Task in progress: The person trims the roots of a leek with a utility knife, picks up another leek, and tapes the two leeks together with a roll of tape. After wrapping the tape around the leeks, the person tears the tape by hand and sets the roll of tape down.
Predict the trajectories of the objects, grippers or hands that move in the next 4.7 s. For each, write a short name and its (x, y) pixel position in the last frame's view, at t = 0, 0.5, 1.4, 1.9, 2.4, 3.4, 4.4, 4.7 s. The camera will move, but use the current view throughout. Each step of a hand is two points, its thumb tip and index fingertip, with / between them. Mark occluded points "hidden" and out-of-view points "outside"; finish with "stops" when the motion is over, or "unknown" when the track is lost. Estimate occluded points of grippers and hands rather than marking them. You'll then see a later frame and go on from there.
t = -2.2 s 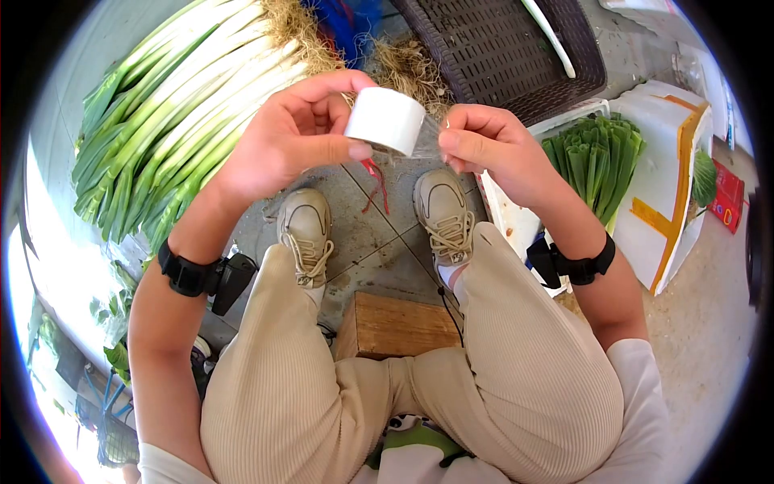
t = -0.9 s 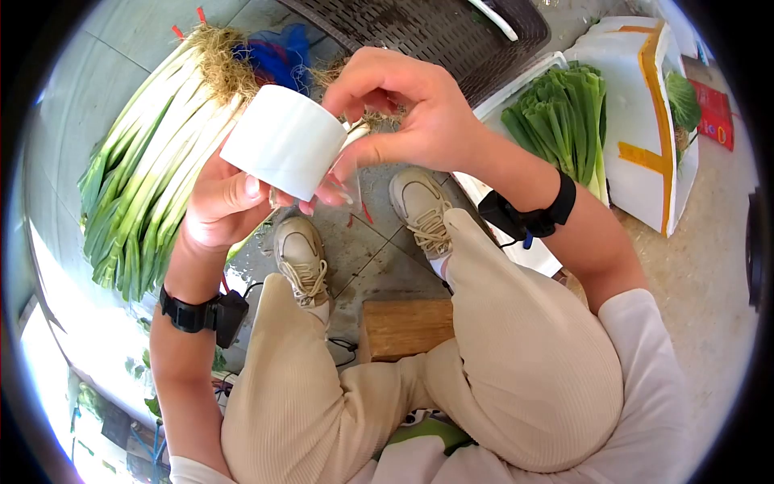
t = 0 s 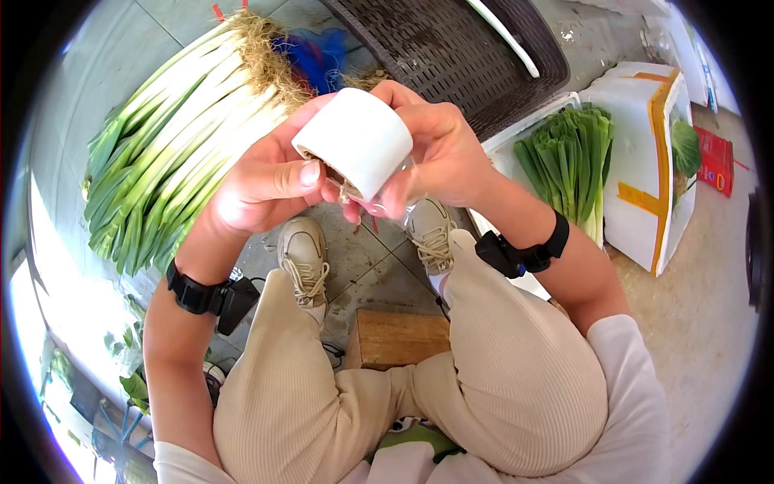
white roll of clear tape: (353, 143) (360, 148) (415, 114) (440, 107) (470, 88) (471, 98) (373, 155) (380, 159)
pair of trimmed leeks: (345, 159) (345, 159) (345, 159) (313, 170) (317, 168) (307, 161) (328, 142) (330, 146)
left hand: (308, 165)/(359, 97) (319, 163)/(365, 101) (322, 167)/(328, 133) (340, 173)/(338, 144) (334, 173)/(325, 153) (323, 171)/(318, 158) (345, 149)/(340, 124) (362, 146)/(346, 133)
right hand: (385, 218)/(357, 153) (387, 229)/(356, 157) (407, 173)/(393, 134) (425, 141)/(428, 119) (452, 120)/(464, 96) (459, 131)/(456, 97) (351, 143)/(377, 158) (352, 138)/(381, 151)

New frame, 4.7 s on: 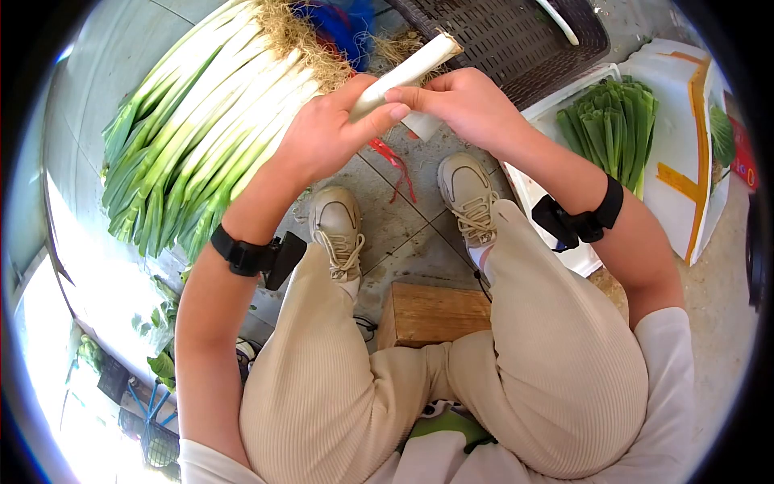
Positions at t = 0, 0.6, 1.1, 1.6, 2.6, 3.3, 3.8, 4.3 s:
white roll of clear tape: (421, 121) (418, 119) (422, 120) (415, 108) (394, 78) (399, 98) (448, 156) (436, 100)
pair of trimmed leeks: (366, 104) (373, 96) (375, 106) (380, 128) (403, 131) (378, 116) (351, 97) (411, 151)
left hand: (402, 106)/(382, 93) (376, 76)/(378, 96) (380, 77)/(377, 110) (402, 83)/(381, 138) (411, 108)/(383, 148) (403, 120)/(391, 121) (372, 114)/(368, 100) (451, 182)/(425, 173)
right hand: (390, 97)/(422, 113) (390, 98)/(424, 113) (409, 130)/(430, 125) (418, 131)/(415, 116) (403, 71)/(378, 76) (412, 96)/(386, 102) (454, 167)/(453, 167) (451, 126)/(432, 106)

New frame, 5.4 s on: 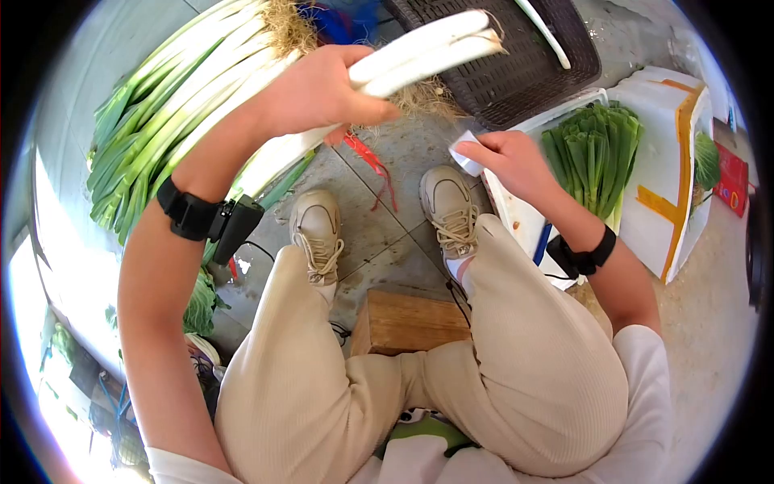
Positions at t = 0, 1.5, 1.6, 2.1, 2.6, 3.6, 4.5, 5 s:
white roll of clear tape: (468, 152) (513, 213) (502, 218) (481, 179) (473, 174) (464, 164) (451, 146) (462, 145)
pair of trimmed leeks: (363, 82) (343, 72) (331, 61) (323, 39) (331, 69) (349, 82) (357, 79) (377, 90)
left hand: (397, 114)/(382, 88) (372, 80)/(342, 57) (365, 65)/(334, 44) (346, 44)/(318, 31) (394, 91)/(341, 57) (373, 96)/(371, 47) (414, 100)/(392, 47) (410, 114)/(399, 78)
right hand: (461, 145)/(469, 157) (506, 204)/(503, 219) (493, 206)/(500, 226) (473, 166)/(480, 185) (465, 162)/(475, 180) (454, 155)/(466, 168) (442, 135)/(457, 154) (452, 136)/(458, 149)

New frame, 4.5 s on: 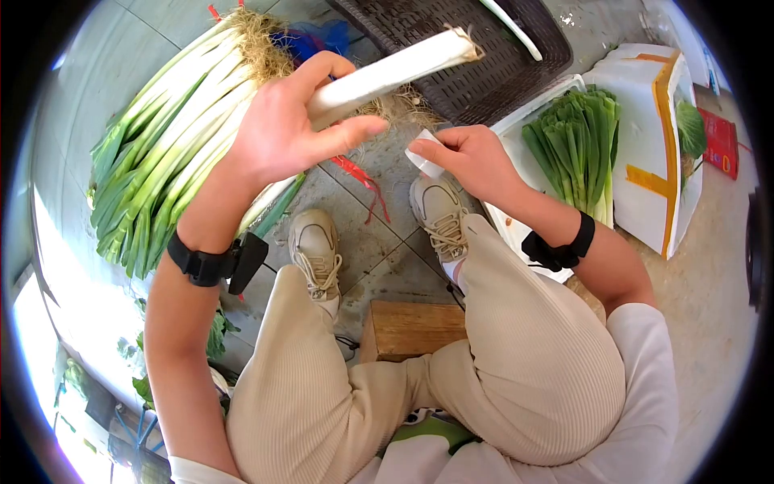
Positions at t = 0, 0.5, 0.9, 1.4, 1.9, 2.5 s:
white roll of clear tape: (427, 154) (439, 152) (440, 147) (440, 149) (443, 145) (422, 135)
pair of trimmed leeks: (327, 106) (348, 112) (346, 99) (343, 94) (342, 87) (341, 118)
left hand: (379, 119)/(355, 71) (381, 130)/(366, 98) (376, 104)/(360, 72) (349, 105)/(340, 67) (341, 97)/(342, 50) (379, 131)/(365, 98)
right hand: (416, 145)/(435, 161) (427, 144)/(436, 155) (431, 140)/(442, 152) (430, 144)/(441, 152) (434, 136)/(469, 159) (408, 117)/(426, 129)

